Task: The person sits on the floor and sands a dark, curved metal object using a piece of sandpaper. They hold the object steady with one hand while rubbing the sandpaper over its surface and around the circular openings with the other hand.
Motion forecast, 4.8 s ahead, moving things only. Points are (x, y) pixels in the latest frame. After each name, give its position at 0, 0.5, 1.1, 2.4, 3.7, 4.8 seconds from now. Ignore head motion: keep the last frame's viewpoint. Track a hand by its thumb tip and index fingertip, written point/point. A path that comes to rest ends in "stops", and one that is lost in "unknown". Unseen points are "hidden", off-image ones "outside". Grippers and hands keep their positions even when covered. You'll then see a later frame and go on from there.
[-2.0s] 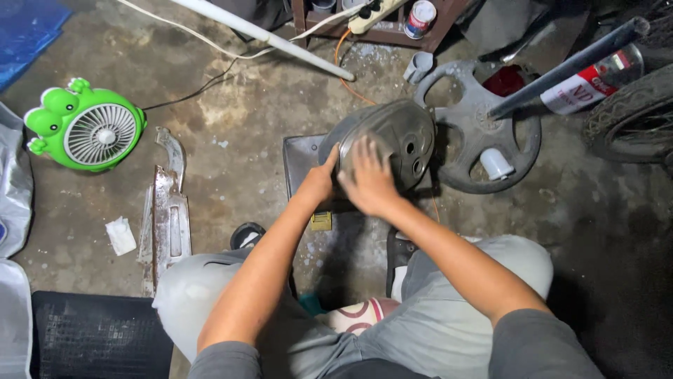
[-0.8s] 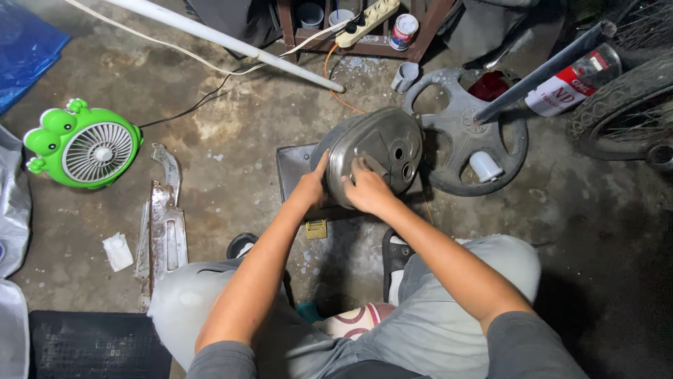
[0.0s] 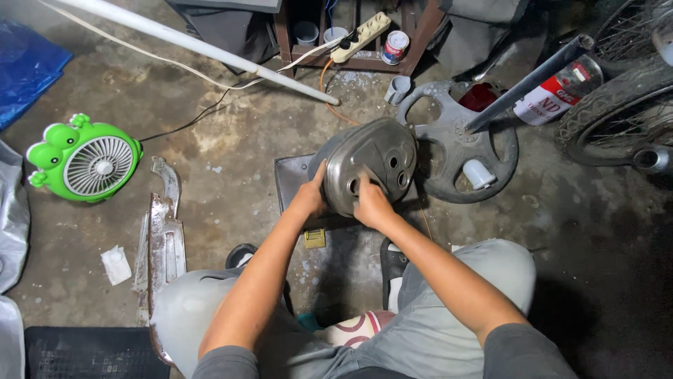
piece of brown sandpaper: (370, 179) (369, 174) (369, 175) (368, 173) (370, 172) (382, 203)
right hand: (356, 203)/(361, 176) (365, 196)/(360, 170) (368, 197)/(364, 175) (367, 179)/(361, 176) (365, 177)/(363, 173) (374, 190)/(373, 186)

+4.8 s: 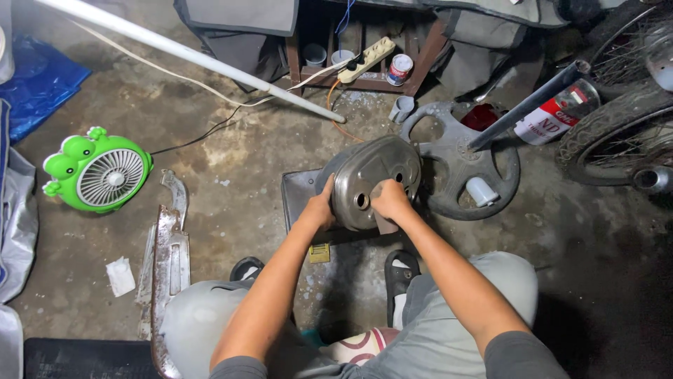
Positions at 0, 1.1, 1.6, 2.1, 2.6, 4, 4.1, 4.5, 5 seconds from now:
piece of brown sandpaper: (384, 214) (375, 223) (369, 190) (366, 186) (365, 187) (365, 189) (370, 193) (370, 190) (369, 187)
right hand: (376, 200)/(375, 197) (375, 208)/(374, 203) (367, 190)/(363, 186) (365, 188)/(361, 185) (365, 187)/(360, 186) (365, 190)/(361, 189) (368, 197)/(368, 196) (365, 197)/(362, 191) (369, 193)/(363, 186)

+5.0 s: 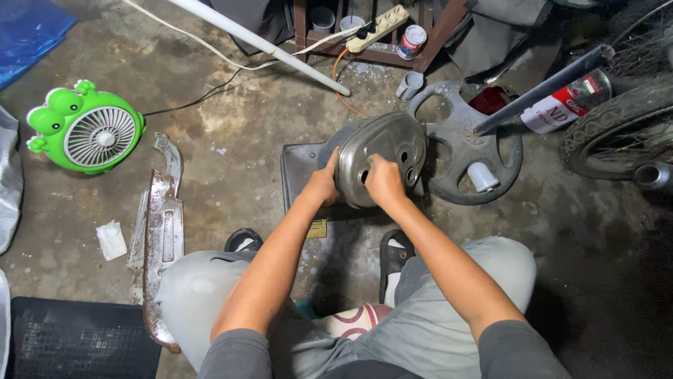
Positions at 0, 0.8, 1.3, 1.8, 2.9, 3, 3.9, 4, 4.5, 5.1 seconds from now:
piece of brown sandpaper: (374, 162) (366, 161) (372, 166) (373, 172) (366, 204) (364, 199) (363, 182) (364, 173) stops
left hand: (339, 195)/(336, 148) (337, 196)/(335, 149) (339, 196)/(334, 150) (337, 197)/(333, 148) (331, 196)/(337, 148) (331, 196)/(337, 148) (337, 197)/(339, 147) (336, 198)/(338, 150) (332, 199)/(332, 152) (328, 207)/(329, 152)
right hand: (374, 167)/(369, 160) (366, 171)/(360, 163) (368, 176)/(363, 164) (368, 177)/(372, 178) (347, 217)/(340, 197) (346, 215)/(339, 193) (338, 195)/(352, 172) (340, 183)/(355, 160) stops

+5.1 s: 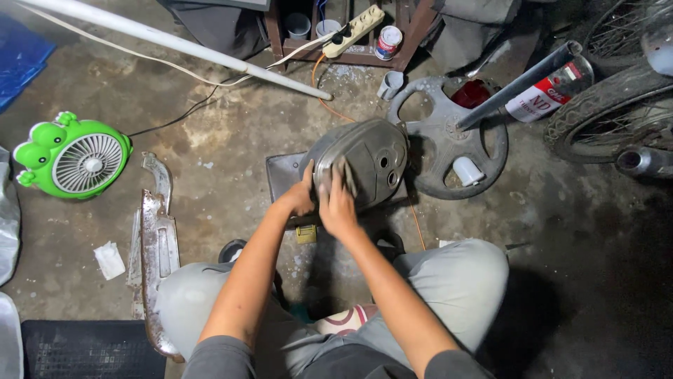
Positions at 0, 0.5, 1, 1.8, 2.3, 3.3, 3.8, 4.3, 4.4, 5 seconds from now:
piece of brown sandpaper: (343, 177) (346, 174) (341, 189) (340, 189) (345, 175) (341, 189) (341, 191) (340, 197) (340, 201) (348, 166)
right hand: (321, 189)/(332, 167) (327, 184)/(338, 161) (319, 207)/(328, 187) (319, 202)/(328, 184) (323, 185)/(332, 168) (321, 199)/(329, 182) (320, 204)/(328, 185) (320, 208)/(329, 189) (322, 214)/(330, 195) (323, 180)/(331, 156)

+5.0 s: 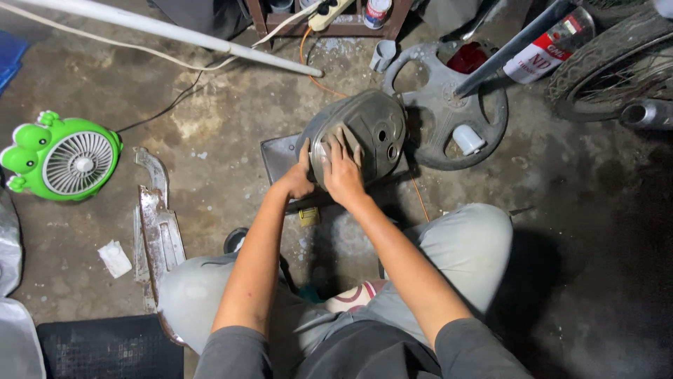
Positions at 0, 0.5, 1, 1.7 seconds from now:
piece of brown sandpaper: (346, 143) (368, 115) (366, 123) (349, 134)
left hand: (317, 193)/(307, 140) (312, 202)/(306, 145) (309, 204)/(303, 147) (317, 198)/(313, 149)
right hand: (322, 160)/(328, 135) (352, 129)/(359, 110) (348, 134)/(351, 116) (353, 155)/(334, 145)

